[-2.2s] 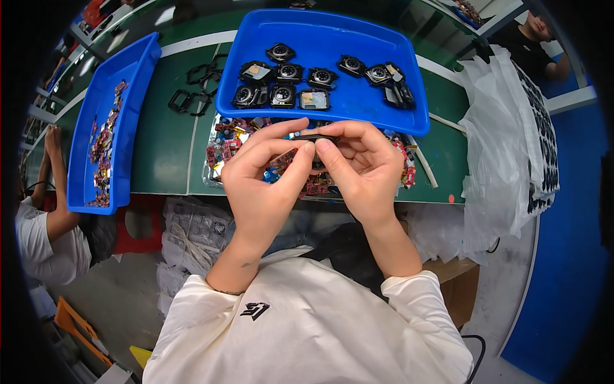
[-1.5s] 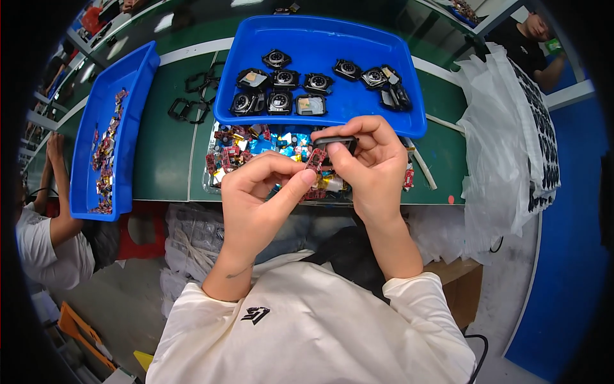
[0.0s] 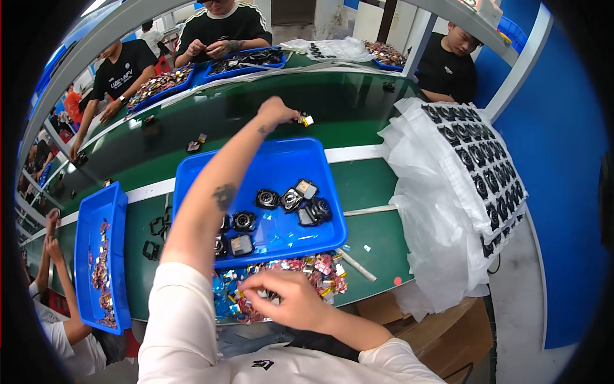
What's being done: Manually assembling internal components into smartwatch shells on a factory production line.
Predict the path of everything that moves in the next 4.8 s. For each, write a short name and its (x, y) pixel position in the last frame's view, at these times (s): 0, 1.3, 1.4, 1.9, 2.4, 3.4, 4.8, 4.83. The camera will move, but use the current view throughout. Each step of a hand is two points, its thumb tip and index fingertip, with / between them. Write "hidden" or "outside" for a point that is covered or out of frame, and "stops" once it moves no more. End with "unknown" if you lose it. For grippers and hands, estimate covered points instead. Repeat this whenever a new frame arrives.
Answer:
black smartwatch shell: (299, 117) (229, 186) stops
red circuit board with battery: (305, 120) (235, 187) stops
red circuit board with battery: (242, 293) (237, 297) (239, 295) (249, 280) (242, 288) (238, 291) (201, 305) (201, 305)
left hand: (299, 117)/(288, 118) (227, 290)/(226, 285) (230, 290)/(230, 284) (247, 297)/(225, 281) (244, 295)/(234, 294) (235, 300)/(231, 289) (217, 306)/(217, 303) (216, 306)/(216, 303)
right hand: (252, 294)/(248, 287) (245, 298)/(244, 291) (248, 296)/(246, 289) (254, 277)/(254, 260) (252, 285)/(251, 275) (254, 295)/(248, 282) (260, 273)/(250, 264) (258, 265)/(248, 255)

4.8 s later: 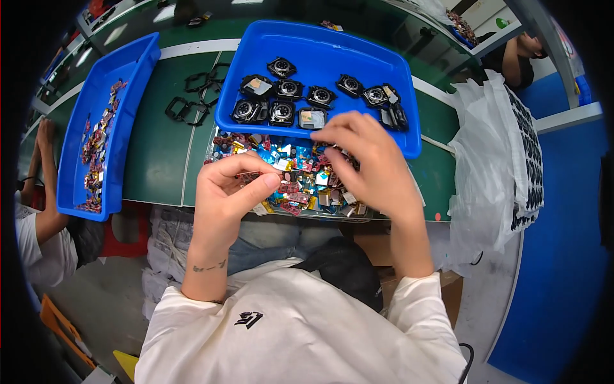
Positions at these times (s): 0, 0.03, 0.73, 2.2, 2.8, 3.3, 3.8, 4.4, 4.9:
black smartwatch shell: (311, 119) (311, 119) (332, 138) (315, 173) (332, 178) (330, 179) (342, 142) (370, 42) (366, 34)
red circuit board with battery: (251, 178) (251, 178) (263, 181) (300, 192) (321, 187) (321, 184) (341, 148) (375, 46) (371, 37)
left hand: (275, 182)/(276, 178) (276, 183)/(276, 178) (287, 185)/(284, 178) (311, 188)/(311, 175) (310, 194)/(306, 188) (312, 185)/(307, 180) (322, 137)/(311, 134) (367, 36)/(351, 25) (303, 128)/(298, 120)
right hand: (331, 158)/(325, 143) (331, 147)/(324, 132) (339, 128)/(330, 101) (329, 178)/(331, 163) (332, 173)/(342, 157) (327, 183)/(339, 168) (349, 166)/(356, 152) (354, 164)/(356, 160) (352, 165)/(355, 162)

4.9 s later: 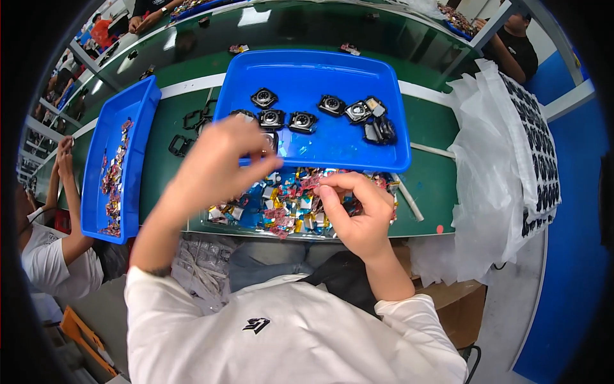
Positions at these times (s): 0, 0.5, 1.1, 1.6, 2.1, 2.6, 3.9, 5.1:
black smartwatch shell: (385, 130) (385, 130) (385, 130) (385, 130) (385, 130) (385, 130) (385, 130) (359, 158)
red circuit board with battery: (311, 182) (295, 199) (280, 210) (288, 223) (278, 206) (280, 228) (271, 234) (262, 228)
left hand: (275, 157)/(269, 151) (266, 222)/(270, 202) (273, 219)/(269, 201) (278, 222)/(278, 218) (268, 216)/(268, 199) (292, 235)/(288, 220) (295, 237)/(294, 231) (285, 233)/(283, 228)
right hand: (324, 187)/(325, 184) (305, 199)/(305, 194) (289, 213)/(295, 204) (300, 213)/(300, 207) (280, 240)/(278, 230) (307, 214)/(304, 204) (309, 213)/(313, 224) (349, 166)/(353, 137)

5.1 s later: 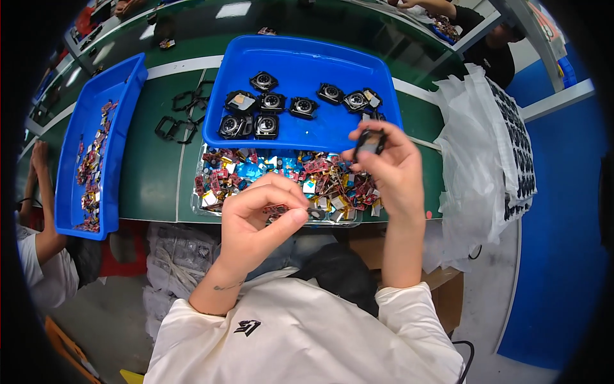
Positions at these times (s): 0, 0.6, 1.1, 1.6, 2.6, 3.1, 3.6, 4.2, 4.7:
black smartwatch shell: (369, 144) (308, 180) (307, 180) (306, 181) (315, 173) (325, 187) (318, 189) (327, 34) (310, 35)
red circuit board with battery: (276, 211) (273, 193) (272, 192) (268, 192) (289, 193) (307, 196) (304, 196) (329, 41) (314, 36)
left hand: (302, 216)/(300, 211) (295, 185)/(295, 181) (296, 183)/(295, 182) (296, 184)/(292, 184) (301, 186)/(296, 178) (305, 207)/(299, 201) (303, 199)/(290, 187) (326, 29)/(311, 33) (317, 26)/(303, 22)
right hand: (361, 152)/(364, 124) (311, 184)/(304, 161) (308, 188)/(305, 167) (309, 190)/(306, 166) (322, 178)/(319, 160) (324, 181)/(329, 168) (318, 197)/(331, 184) (369, 166)/(370, 153) (357, 165)/(355, 160)

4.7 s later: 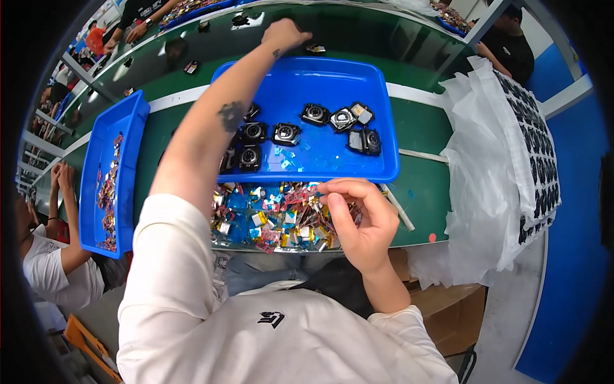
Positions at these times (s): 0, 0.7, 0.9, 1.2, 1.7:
red circuit board with battery: hidden (290, 205) (280, 210) (274, 232) (270, 227)
left hand: (310, 38)/(297, 36) (276, 212)/(274, 205) (268, 210)/(266, 207) (259, 230)/(271, 217) (258, 231)/(258, 225)
right hand: (335, 195)/(332, 189) (313, 205)/(307, 200) (298, 205)/(292, 195) (286, 228)/(284, 215) (286, 227)/(288, 221)

